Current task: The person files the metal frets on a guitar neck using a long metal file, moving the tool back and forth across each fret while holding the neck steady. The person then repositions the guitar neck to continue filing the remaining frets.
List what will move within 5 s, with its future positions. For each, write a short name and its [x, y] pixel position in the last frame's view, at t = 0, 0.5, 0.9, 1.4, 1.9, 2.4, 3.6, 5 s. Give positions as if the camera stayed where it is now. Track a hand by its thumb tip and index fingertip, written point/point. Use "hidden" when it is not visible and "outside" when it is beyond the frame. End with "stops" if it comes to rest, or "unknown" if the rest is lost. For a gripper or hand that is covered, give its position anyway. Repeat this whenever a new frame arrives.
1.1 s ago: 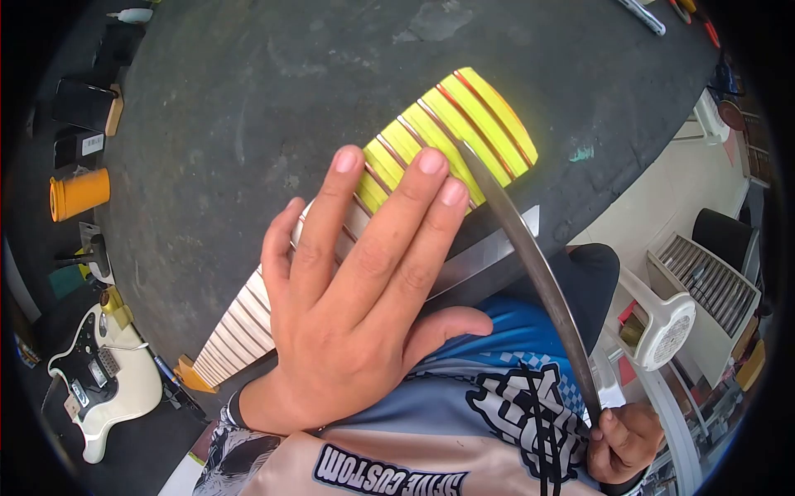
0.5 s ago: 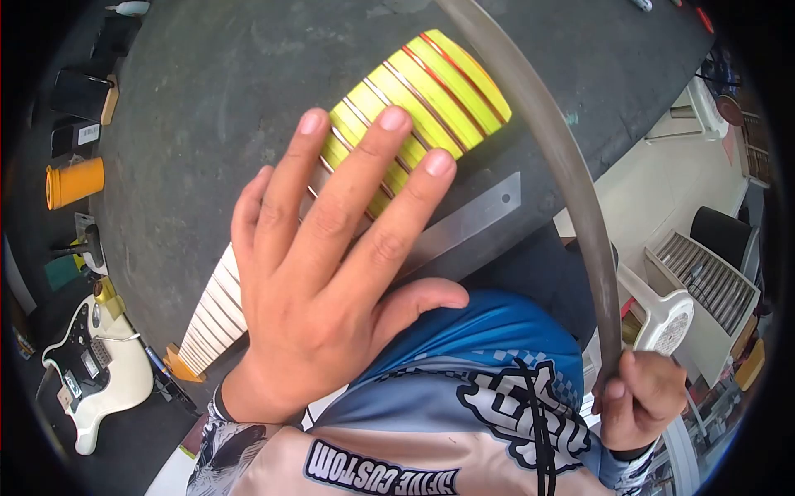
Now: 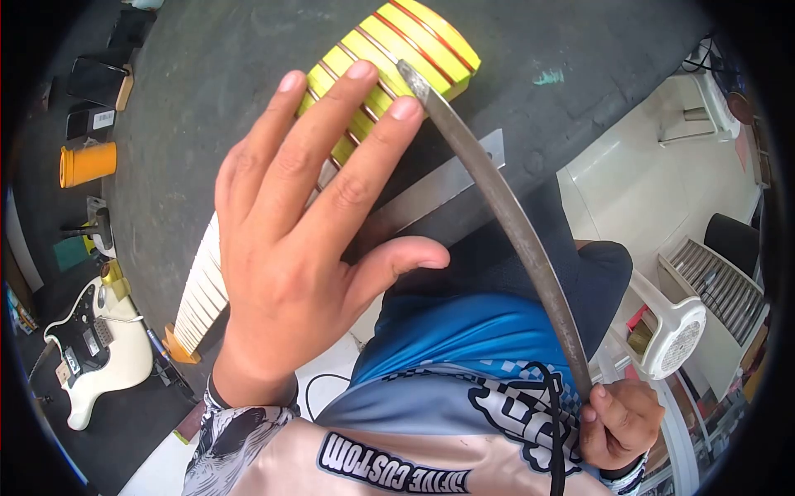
long metal file: [519, 233] [432, 107] [548, 161] [519, 234] [434, 111] [517, 225] [519, 222] [560, 166]
guitar neck with yellow tape: [311, 167] [288, 155] [288, 159] [314, 168] [314, 172] [314, 176] [311, 172] [307, 171]
right hand: [589, 410]/[594, 385] [549, 268]/[518, 199] [607, 367]/[610, 326] [586, 415]/[588, 393] [540, 240]/[504, 159] [584, 414]/[586, 393] [587, 411]/[587, 391] [602, 337]/[611, 288]

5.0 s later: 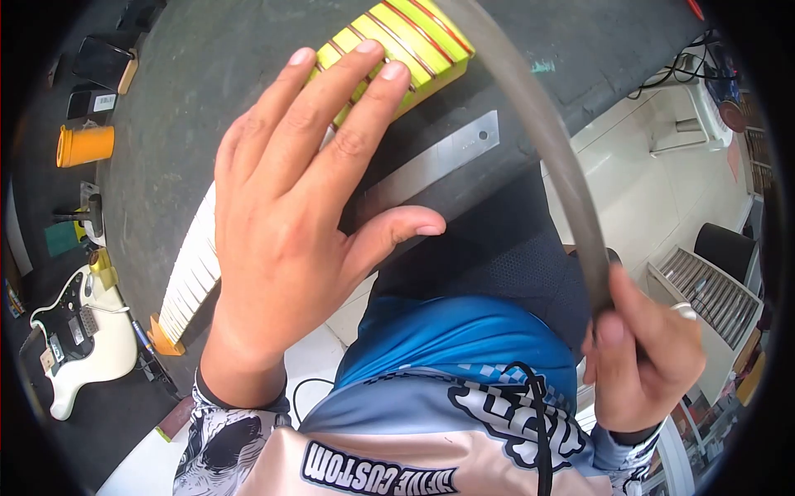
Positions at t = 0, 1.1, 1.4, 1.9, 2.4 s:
long metal file: [553, 146] [573, 194] [560, 203] [442, 79] [509, 161]
guitar neck with yellow tape: [311, 139] [291, 147] [299, 139] [303, 141] [291, 141]
left hand: [429, 225]/[393, 75] [259, 246]/[204, 186] [262, 246]/[203, 185] [268, 243]/[201, 185] [266, 238]/[200, 183]
right hand: [600, 316]/[607, 261] [580, 400]/[589, 375] [581, 401]/[584, 381] [537, 244]/[512, 165] [579, 368]/[581, 329]

